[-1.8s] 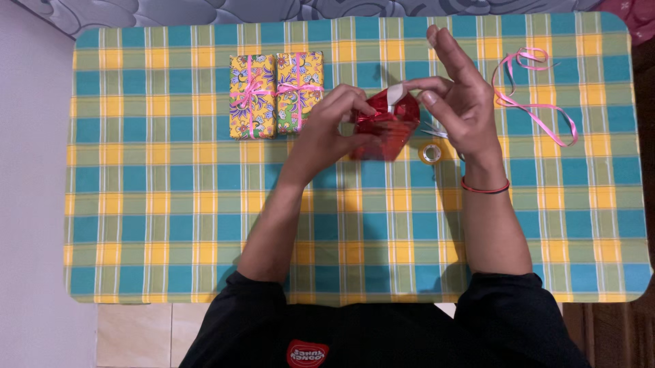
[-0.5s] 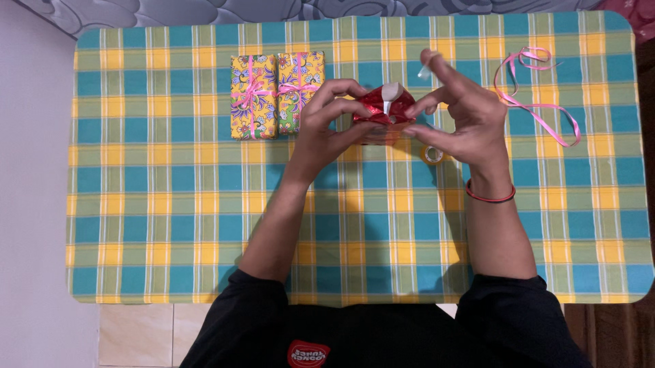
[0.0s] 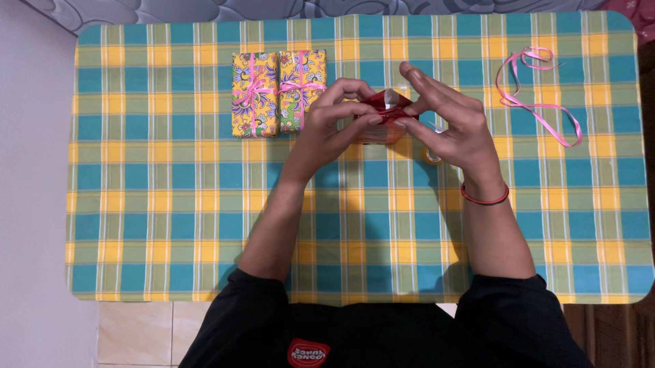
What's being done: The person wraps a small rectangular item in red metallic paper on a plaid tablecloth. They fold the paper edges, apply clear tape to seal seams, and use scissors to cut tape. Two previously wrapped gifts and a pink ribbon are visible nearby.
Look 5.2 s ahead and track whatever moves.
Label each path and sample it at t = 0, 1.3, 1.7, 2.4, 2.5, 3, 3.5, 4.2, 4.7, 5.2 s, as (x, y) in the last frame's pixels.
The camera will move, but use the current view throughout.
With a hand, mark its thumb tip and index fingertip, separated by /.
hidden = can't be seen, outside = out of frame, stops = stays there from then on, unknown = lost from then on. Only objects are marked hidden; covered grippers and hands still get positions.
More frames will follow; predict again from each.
small piece of clear tape: (405, 86) hidden hidden (409, 65) (411, 66) hidden hidden hidden hidden (399, 104)
left hand: (375, 121)/(380, 113) (371, 110)/(366, 97) (365, 110)/(372, 103) (374, 115)/(383, 99) (373, 114)/(383, 102) (377, 116)/(383, 109) (373, 130)/(385, 115) (375, 121)/(382, 108) (381, 115)/(381, 102) (378, 106)/(376, 94)
right hand: (400, 123)/(410, 69) (400, 118)/(412, 71) (394, 119)/(405, 70) (399, 113)/(417, 53) (401, 111)/(416, 53) (400, 125)/(407, 72) (399, 118)/(409, 70) (398, 125)/(406, 78) (394, 112)/(404, 72) (400, 107)/(404, 94)

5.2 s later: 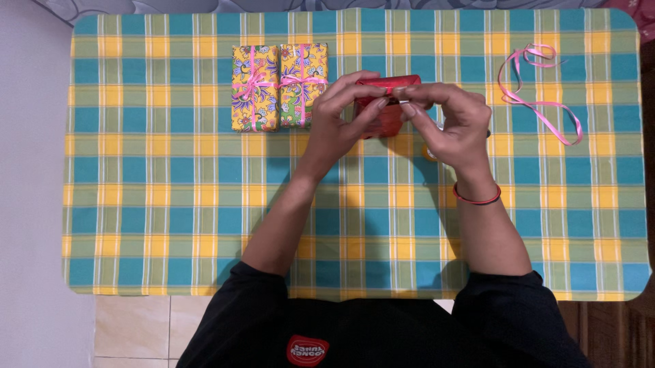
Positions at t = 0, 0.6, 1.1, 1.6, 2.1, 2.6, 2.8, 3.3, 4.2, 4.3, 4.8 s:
small piece of clear tape: (404, 101) (391, 95) (388, 99) (389, 102) (389, 100) (389, 98) (389, 98) (389, 98) hidden hidden hidden
left hand: (383, 103)/(381, 90) (380, 100)/(379, 85) (379, 100)/(381, 84) (378, 99)/(381, 84) (380, 98)/(382, 84) (379, 100)/(383, 86) (379, 100)/(383, 87) (379, 100)/(382, 87) (378, 100)/(382, 89) (378, 101)/(381, 90) (389, 107)/(368, 58)
right hand: (406, 105)/(410, 92) (397, 98)/(411, 84) (394, 96)/(406, 86) (395, 99)/(410, 94) (397, 94)/(412, 91) (396, 94)/(409, 90) (397, 94)/(410, 93) (395, 92)/(409, 92) (391, 103)/(433, 82) (392, 107)/(427, 65) (391, 108)/(398, 71)

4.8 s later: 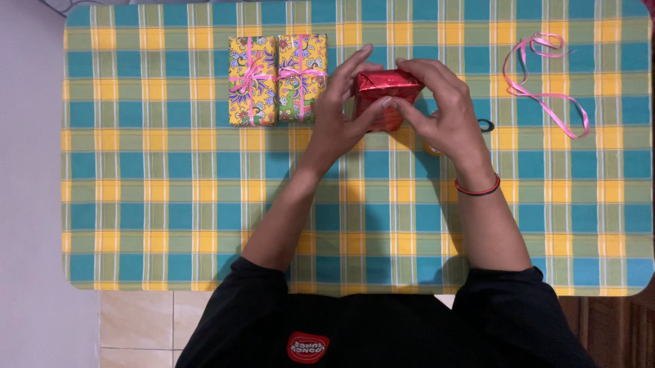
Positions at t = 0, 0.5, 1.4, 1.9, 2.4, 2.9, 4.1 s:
red metallic wrapped box: (388, 98) (385, 97) (384, 110) (382, 105) (383, 100) (401, 89) (399, 99)
left hand: (391, 101)/(369, 49) (377, 90)/(368, 64) (375, 107)/(374, 60) (378, 115)/(384, 74) (369, 110)/(369, 73) (355, 101)/(357, 70) (364, 112)/(364, 56)
right hand: (393, 102)/(400, 63) (389, 113)/(408, 46) (386, 122)/(395, 55) (389, 125)/(389, 83) (397, 128)/(397, 97) (414, 108)/(430, 64) (394, 117)/(422, 57)

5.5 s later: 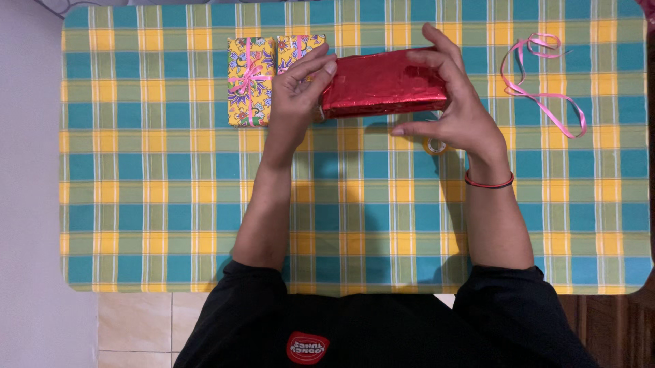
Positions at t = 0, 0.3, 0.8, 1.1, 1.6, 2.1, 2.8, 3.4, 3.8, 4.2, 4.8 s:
red metallic wrapped box: (385, 83) (386, 84) (390, 80) (388, 85) (377, 91) (375, 103) (380, 102) (379, 101) (374, 100) (375, 106) (387, 91)
left hand: (330, 68)/(336, 56) (324, 61)/(340, 60) (336, 88)/(345, 49) (356, 103)/(352, 68) (366, 108)/(362, 70) (376, 121)/(367, 74) (378, 118)/(373, 86) (381, 129)/(375, 66) (359, 118)/(356, 89) (357, 119)/(363, 92) (358, 114)/(349, 77)
right hand: (395, 135)/(407, 59) (409, 109)/(410, 69) (409, 98)/(414, 72) (409, 98)/(413, 68) (395, 118)/(411, 65) (392, 113)/(398, 86) (393, 117)/(395, 88) (402, 115)/(404, 84) (414, 113)/(427, 78) (400, 123)/(408, 80) (422, 108)/(432, 74)

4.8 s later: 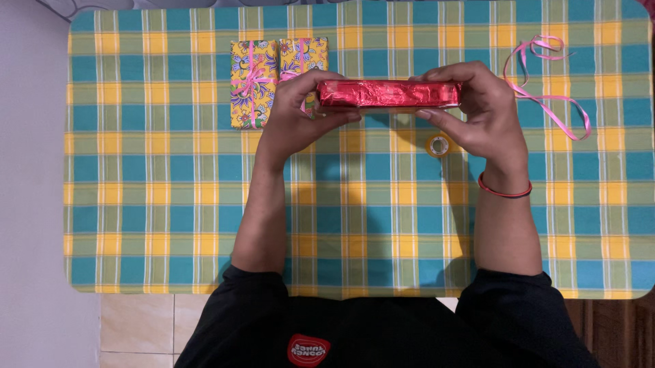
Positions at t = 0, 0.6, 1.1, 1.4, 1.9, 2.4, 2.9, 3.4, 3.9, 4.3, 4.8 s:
red metallic wrapped box: (388, 94) (375, 106) (375, 113) (391, 110) (378, 117) (377, 111) (386, 100) (387, 98) (389, 93) (390, 89) (390, 85)
left hand: (359, 117)/(349, 80) (359, 119)/(362, 91) (373, 128)/(372, 90) (374, 137)/(373, 95) (360, 132)/(382, 101) (369, 129)/(375, 92) (349, 122)/(342, 82) (350, 111)/(330, 45) (322, 103)/(350, 78) (332, 101)/(352, 80) (330, 107)/(342, 69)
right hand: (422, 111)/(433, 77) (393, 129)/(399, 89) (400, 127)/(405, 96) (406, 126)/(419, 90) (398, 134)/(394, 96) (403, 127)/(407, 95) (420, 117)/(435, 82) (430, 89)/(450, 41) (437, 80)/(449, 37) (469, 58)/(438, 46) (441, 99)/(449, 45)

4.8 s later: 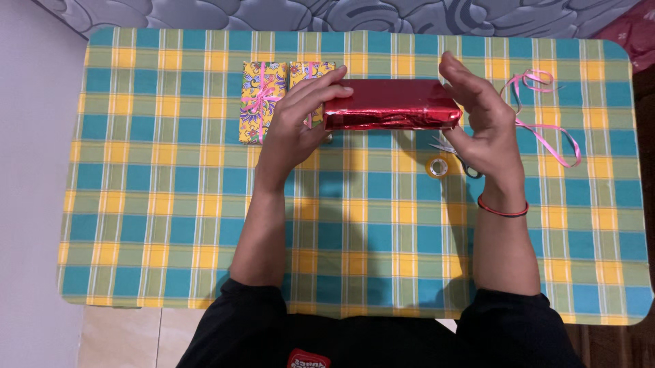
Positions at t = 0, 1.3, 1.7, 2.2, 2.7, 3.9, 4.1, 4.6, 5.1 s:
red metallic wrapped box: (392, 104) (392, 106) (393, 108) (390, 104) (382, 118) (394, 130) (402, 123) (393, 130) (380, 182)
left hand: (335, 123)/(348, 88) (348, 124)/(331, 65) (348, 125)/(334, 70) (347, 120)/(318, 62) (352, 130)/(339, 96) (386, 133)/(406, 117) (395, 128)/(414, 109) (389, 119)/(395, 93) (376, 163)/(381, 137)
right hand: (439, 119)/(446, 70) (434, 112)/(446, 57) (437, 109)/(450, 54) (425, 121)/(436, 83) (406, 146)/(419, 118) (456, 140)/(457, 131) (449, 148)/(452, 129) (410, 145)/(415, 123) (400, 187)/(399, 169)

